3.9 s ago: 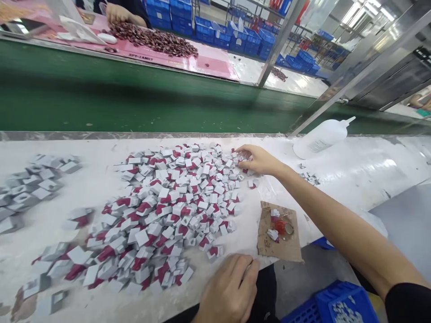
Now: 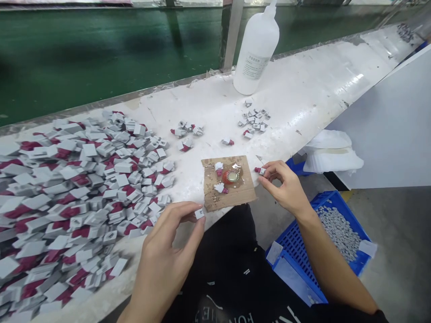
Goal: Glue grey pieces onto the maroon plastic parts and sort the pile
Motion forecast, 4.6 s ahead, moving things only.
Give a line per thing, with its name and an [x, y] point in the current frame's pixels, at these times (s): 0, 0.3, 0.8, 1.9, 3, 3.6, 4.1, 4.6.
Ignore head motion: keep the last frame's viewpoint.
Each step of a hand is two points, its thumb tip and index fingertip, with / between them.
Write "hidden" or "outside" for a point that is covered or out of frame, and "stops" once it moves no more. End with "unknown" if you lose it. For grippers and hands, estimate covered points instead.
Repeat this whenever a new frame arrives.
small grey plastic piece: [200, 214] [202, 217] [204, 207] [225, 188] hidden hidden hidden hidden
maroon and grey plastic part: [260, 170] [261, 169] [247, 178] [242, 187] [174, 195] hidden hidden hidden
maroon and grey plastic part: [228, 142] [228, 142] [228, 142] [228, 142] [228, 142] [228, 142] [228, 142] [245, 156]
left hand: [201, 218]/[202, 209] [201, 223]/[204, 213] [209, 213]/[204, 204] [233, 192]/[231, 183] [169, 198]/[167, 189] outside unknown
right hand: [259, 176]/[266, 180] [259, 174]/[264, 168] [253, 181]/[247, 175] [244, 192]/[239, 182] [231, 140]/[230, 134] unknown

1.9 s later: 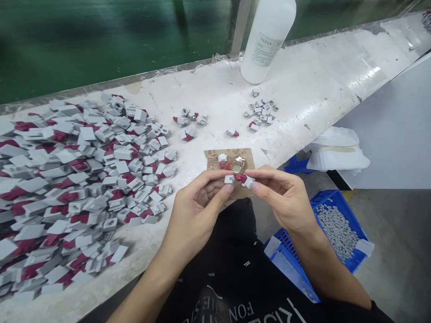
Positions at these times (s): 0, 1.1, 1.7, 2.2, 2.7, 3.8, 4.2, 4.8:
maroon and grey plastic part: [245, 180] [175, 184] hidden hidden hidden hidden hidden hidden
small grey plastic piece: hidden hidden hidden hidden [90, 221] [201, 196] [208, 193] [213, 183]
maroon and grey plastic part: [232, 134] [232, 134] [232, 134] [232, 134] [250, 148] [258, 158] [242, 171] [244, 172]
left hand: [237, 183]/[236, 175] [170, 187]/[168, 179] outside unknown
right hand: [249, 184]/[244, 173] [237, 128]/[236, 123] unknown

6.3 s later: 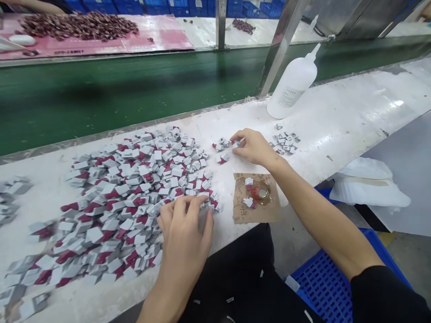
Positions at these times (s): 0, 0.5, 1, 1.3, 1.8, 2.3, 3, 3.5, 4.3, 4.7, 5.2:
left hand: [206, 210]/[207, 199] [207, 212]/[209, 202] [205, 213]/[208, 204] [207, 215]/[210, 205] [212, 216]/[217, 207] [211, 216]/[217, 207] [211, 217]/[217, 207] [211, 217]/[217, 208] [213, 212]/[217, 205] stops
right hand: [234, 150]/[229, 143] [234, 141]/[223, 135] [233, 152]/[222, 143] [225, 152]/[217, 148] [196, 138]/[186, 132] [181, 142]/[175, 138] [184, 126]/[183, 122] [191, 144]/[182, 134] [235, 118]/[230, 113] [282, 128]/[275, 128] [271, 156]/[271, 145]

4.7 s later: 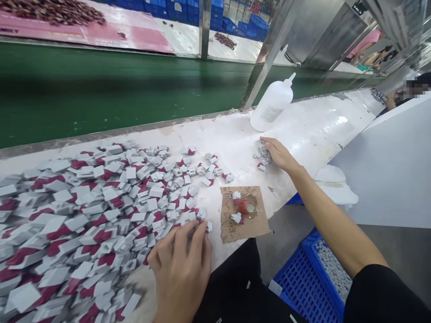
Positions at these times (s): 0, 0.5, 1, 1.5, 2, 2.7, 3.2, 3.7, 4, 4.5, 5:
maroon and grey plastic part: hidden hidden [272, 164] [263, 169] [258, 166] hidden hidden hidden hidden hidden hidden
handful of grey and maroon parts: hidden hidden hidden hidden hidden hidden hidden hidden hidden [150, 144] [142, 136]
left hand: [200, 235]/[204, 226] [199, 234]/[204, 226] [199, 233]/[205, 224] [200, 234]/[206, 225] [201, 235]/[206, 226] [201, 236]/[206, 227] [205, 238]/[207, 230] [207, 241]/[208, 230] [200, 244]/[204, 232] [203, 238]/[206, 233] [204, 239]/[206, 232]
right hand: [265, 142]/[258, 141] [257, 169]/[256, 158] [268, 166]/[267, 160] [260, 171]/[264, 167] [265, 156]/[258, 167] [223, 166]/[219, 166] [216, 186]/[211, 172] [160, 162]/[156, 156] [88, 191]/[80, 160] [155, 155]/[147, 144] [156, 147]/[148, 132]

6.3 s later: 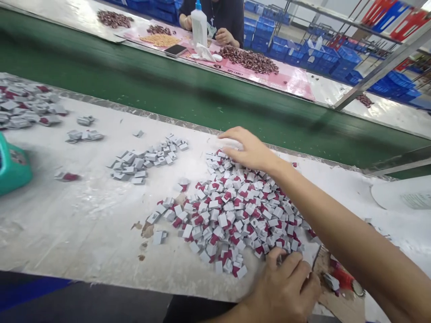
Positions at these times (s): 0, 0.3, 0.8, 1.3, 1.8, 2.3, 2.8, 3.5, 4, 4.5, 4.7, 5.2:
left hand: [308, 280]/[312, 280] [305, 278]/[307, 280] [310, 297]/[312, 302] [236, 210]/[216, 182] [246, 222]/[241, 203] [252, 227]/[245, 207] [238, 226]/[243, 211] [212, 181]/[224, 173] [204, 180]/[213, 175] [213, 187]/[217, 177] [206, 181]/[218, 182] [215, 199]/[214, 202]
right hand: [222, 151]/[217, 141] [221, 166]/[210, 150] [243, 169]/[237, 165] [234, 170]/[229, 161] [254, 170]/[252, 167] [245, 162]/[242, 164] [243, 167]/[239, 163] [237, 180]/[231, 185] [241, 182]/[229, 186] [237, 182]/[221, 188] [223, 195]/[232, 194] [236, 196]/[229, 197]

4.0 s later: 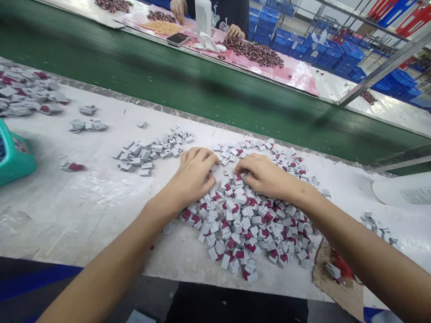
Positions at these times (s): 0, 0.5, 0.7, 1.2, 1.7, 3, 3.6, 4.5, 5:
left hand: [210, 172]/[219, 167] [219, 179]/[223, 170] [213, 172]/[224, 174] [222, 190]/[220, 194] [223, 194]/[217, 191] [204, 174]/[207, 176] [194, 168]/[202, 164] [212, 189]/[215, 188] [209, 195]/[204, 185]
right hand: [247, 175]/[235, 179] [243, 174]/[227, 180] [230, 187]/[238, 186] [243, 188]/[235, 189] [253, 189]/[245, 189] [245, 185]/[239, 183] [214, 168]/[217, 165] [235, 174]/[224, 174] [217, 169]/[216, 163]

